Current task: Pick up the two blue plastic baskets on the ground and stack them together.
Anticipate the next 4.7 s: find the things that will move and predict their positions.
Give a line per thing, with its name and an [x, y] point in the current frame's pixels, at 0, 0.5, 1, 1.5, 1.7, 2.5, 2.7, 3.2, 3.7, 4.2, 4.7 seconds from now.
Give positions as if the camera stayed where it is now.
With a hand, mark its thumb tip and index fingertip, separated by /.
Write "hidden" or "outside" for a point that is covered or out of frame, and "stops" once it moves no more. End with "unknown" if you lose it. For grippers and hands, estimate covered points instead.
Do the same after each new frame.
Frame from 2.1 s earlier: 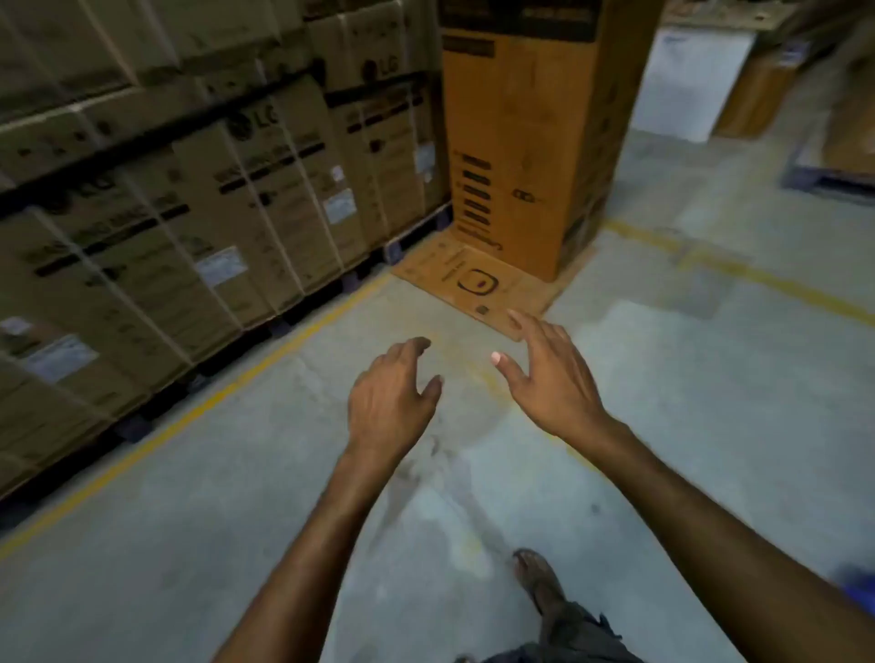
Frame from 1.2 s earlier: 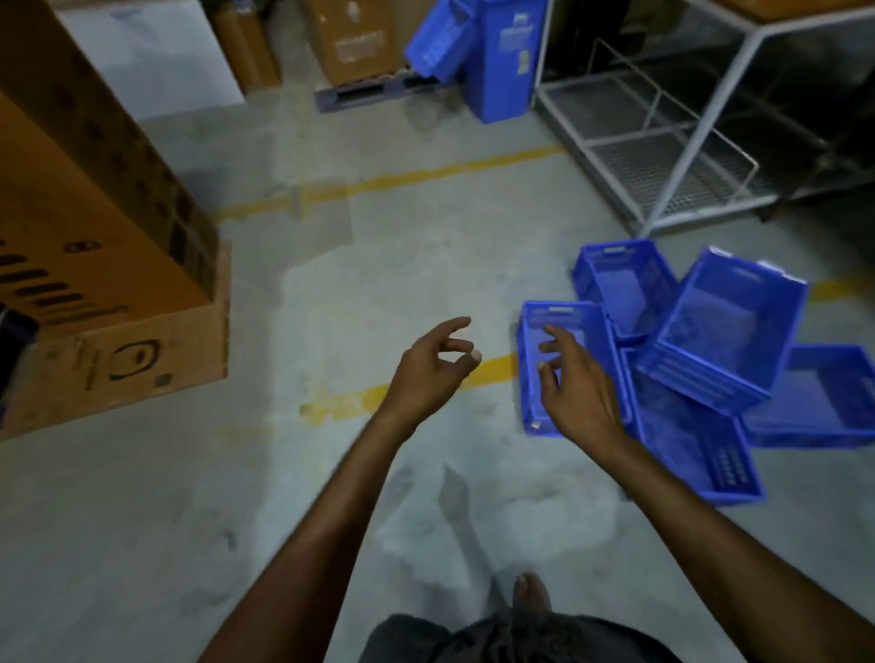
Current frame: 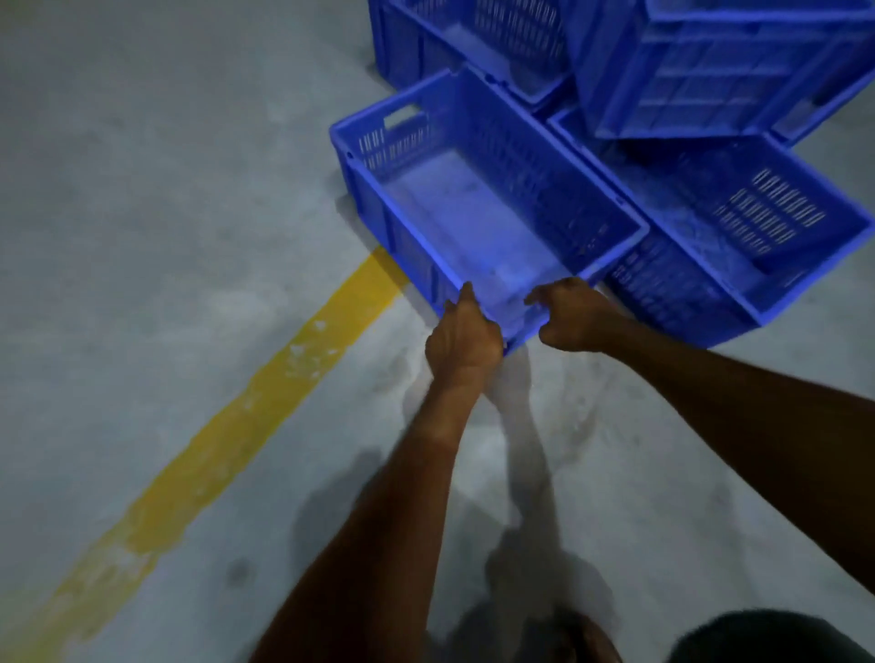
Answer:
blue basket with solid bottom: [479, 212] [466, 256] [464, 264] [365, 217] hidden hidden hidden hidden hidden hidden outside
left hand: [481, 308]/[466, 279] [406, 307]/[397, 268] [398, 322]/[390, 287] [142, 488]/[74, 365] unknown
right hand: [543, 325]/[526, 305] [502, 298]/[499, 292] [559, 319]/[552, 318] [779, 342]/[687, 194] unknown

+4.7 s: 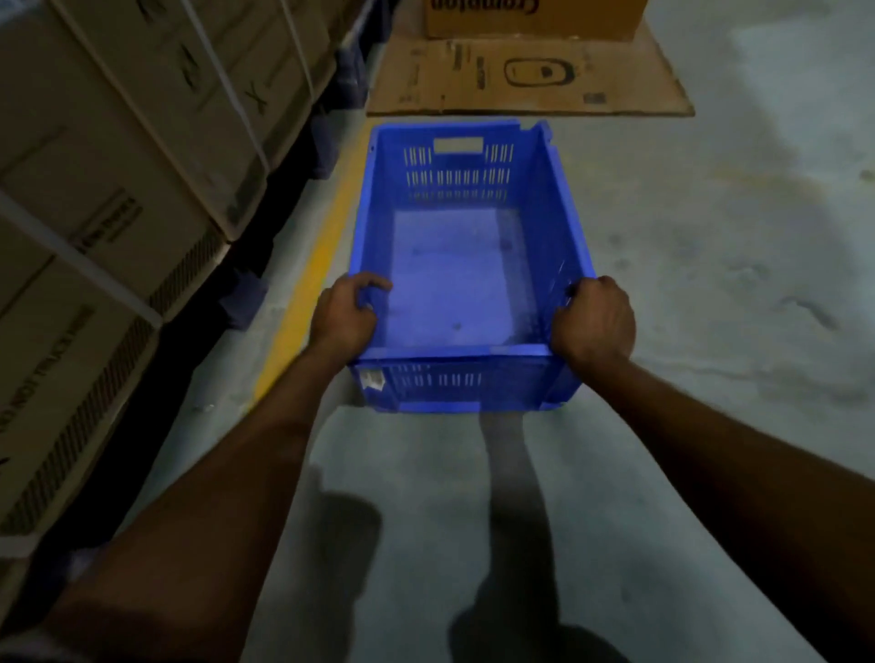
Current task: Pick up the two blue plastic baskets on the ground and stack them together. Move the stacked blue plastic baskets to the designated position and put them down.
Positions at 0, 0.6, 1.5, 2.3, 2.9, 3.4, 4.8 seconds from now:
blue basket with solid bottom: [465, 267] [465, 253] [470, 255] [444, 259] stops
left hand: [360, 313]/[390, 291] [365, 302]/[386, 275] [359, 270]/[355, 251] unknown
right hand: [571, 310]/[575, 299] [569, 293]/[571, 280] [555, 282]/[575, 242] unknown

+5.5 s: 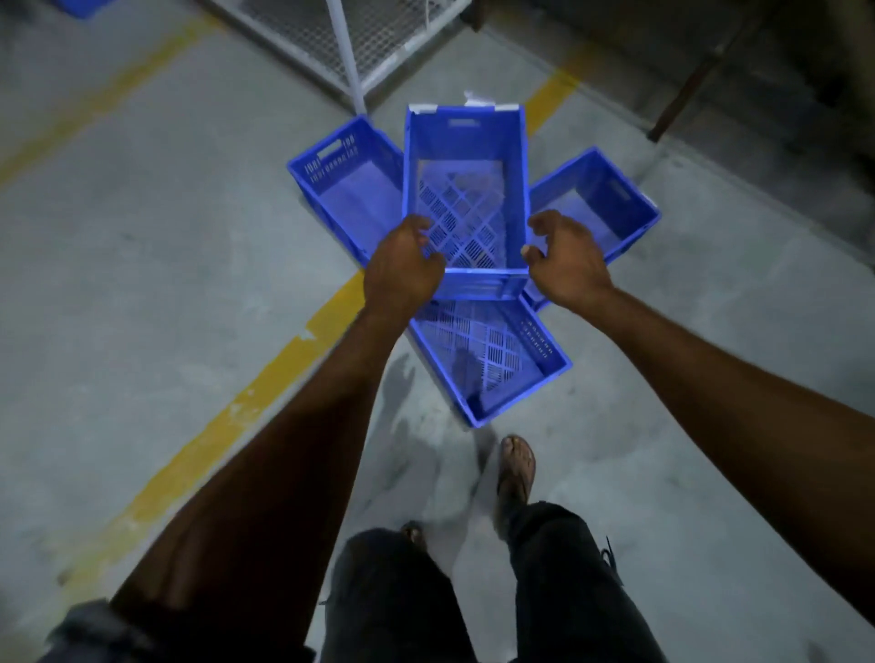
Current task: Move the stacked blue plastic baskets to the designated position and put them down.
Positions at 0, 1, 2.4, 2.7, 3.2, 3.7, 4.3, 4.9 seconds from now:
blue lattice basket with white tape: [466, 201] [464, 203] [222, 241] [31, 501] outside outside hidden hidden
left hand: [433, 256]/[425, 230] [428, 251]/[400, 232] [105, 349]/[70, 385] outside unknown
right hand: [527, 253]/[533, 229] [511, 261]/[517, 237] [327, 154]/[336, 120] [179, 430]/[104, 333] outside outside unknown

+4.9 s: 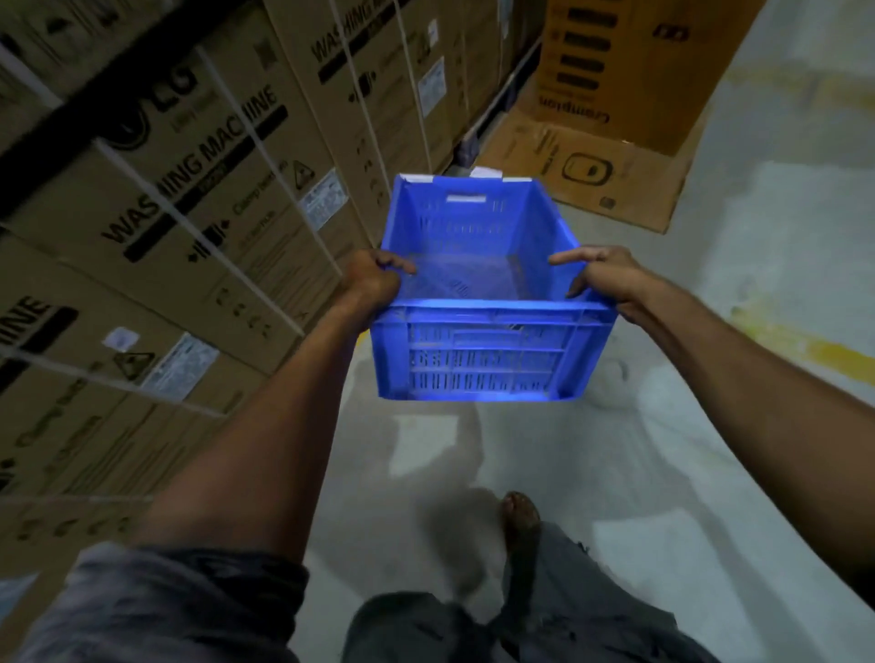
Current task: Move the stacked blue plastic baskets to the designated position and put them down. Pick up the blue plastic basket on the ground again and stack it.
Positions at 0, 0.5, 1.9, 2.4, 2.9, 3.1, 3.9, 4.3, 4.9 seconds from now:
blue lattice basket with white tape: [481, 287] [424, 250] hidden [456, 277] [452, 285] [451, 285] [457, 253] stops
left hand: [381, 287]/[413, 275] [334, 253]/[357, 250] unknown
right hand: [584, 298]/[558, 268] [476, 273]/[463, 263] unknown

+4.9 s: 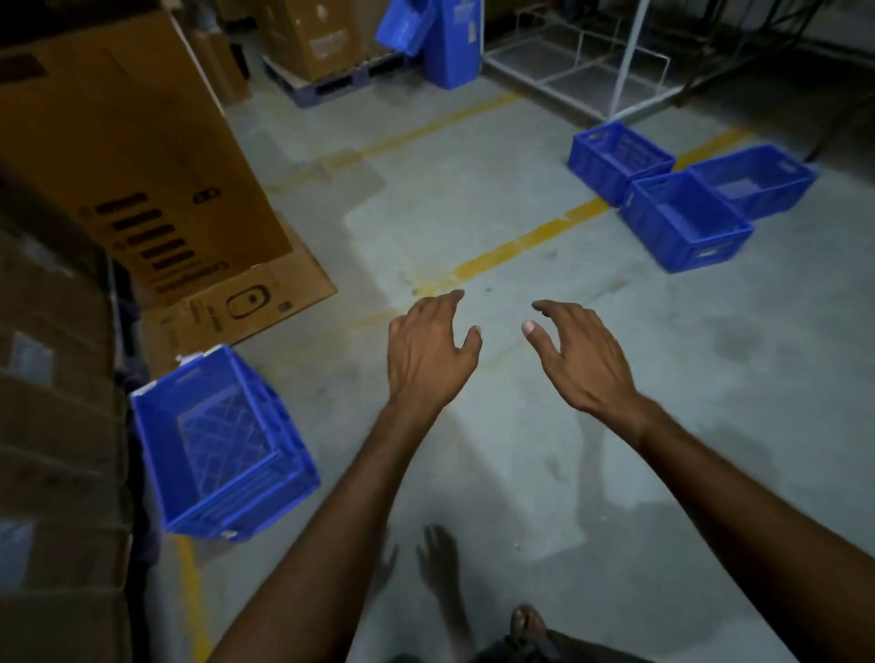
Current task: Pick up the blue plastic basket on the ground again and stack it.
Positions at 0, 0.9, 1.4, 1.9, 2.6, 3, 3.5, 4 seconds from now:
blue lattice basket with barcode label: [684, 219] [684, 219] [684, 219] [684, 219] [668, 222] [667, 230] [699, 198] [677, 140]
left hand: [478, 322]/[462, 287] [693, 122]/[690, 107] [769, 78]/[762, 69] [759, 84]/[750, 83] [699, 202]/[674, 208] [690, 211]/[675, 216] [699, 138]/[691, 141] [703, 91]/[690, 86]
right hand: [537, 318]/[543, 302] [746, 117]/[743, 126] [830, 63]/[826, 71] [789, 81]/[792, 86] [730, 209]/[733, 203] [732, 219]/[728, 217] [764, 149]/[756, 148] [769, 70]/[763, 74]

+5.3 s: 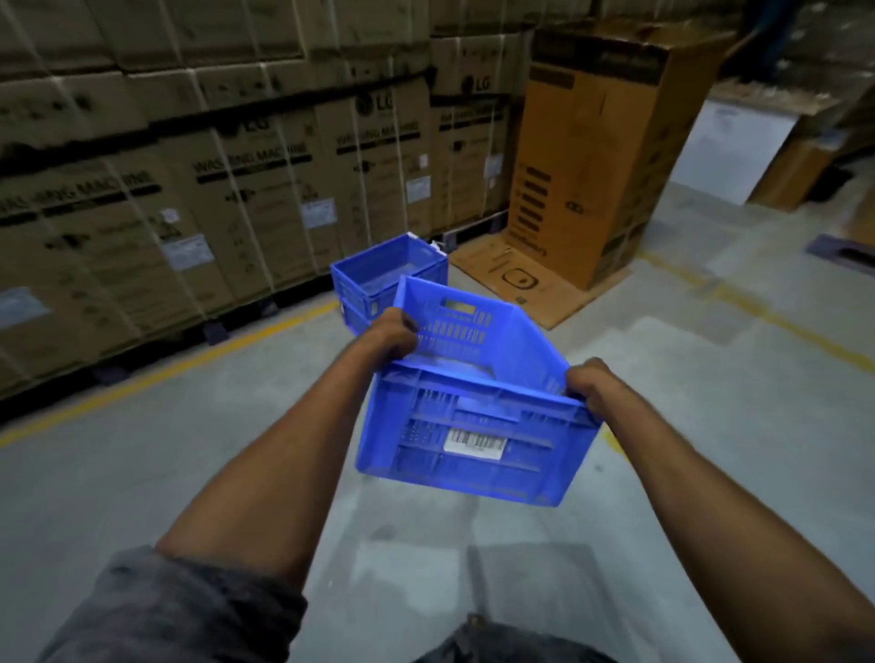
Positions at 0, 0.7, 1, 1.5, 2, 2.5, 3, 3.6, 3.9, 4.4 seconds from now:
blue lattice basket with barcode label: [474, 392] [338, 290] [319, 267] [342, 219] [359, 210] [372, 230] [384, 247] [368, 250] stops
left hand: [403, 347]/[415, 337] [264, 267]/[265, 246] [255, 233]/[268, 220] [289, 186]/[307, 182] [310, 175]/[323, 177] [328, 202]/[335, 204] [338, 227]/[350, 230] [335, 250]/[337, 241] stops
right hand: [573, 391]/[569, 390] [378, 275]/[392, 253] [352, 248]/[367, 235] [365, 208]/[373, 211] [359, 209]/[369, 214] [368, 233]/[378, 236] [382, 252]/[392, 252] [340, 242]/[354, 255] [344, 256]/[355, 253] [339, 252]/[348, 254]

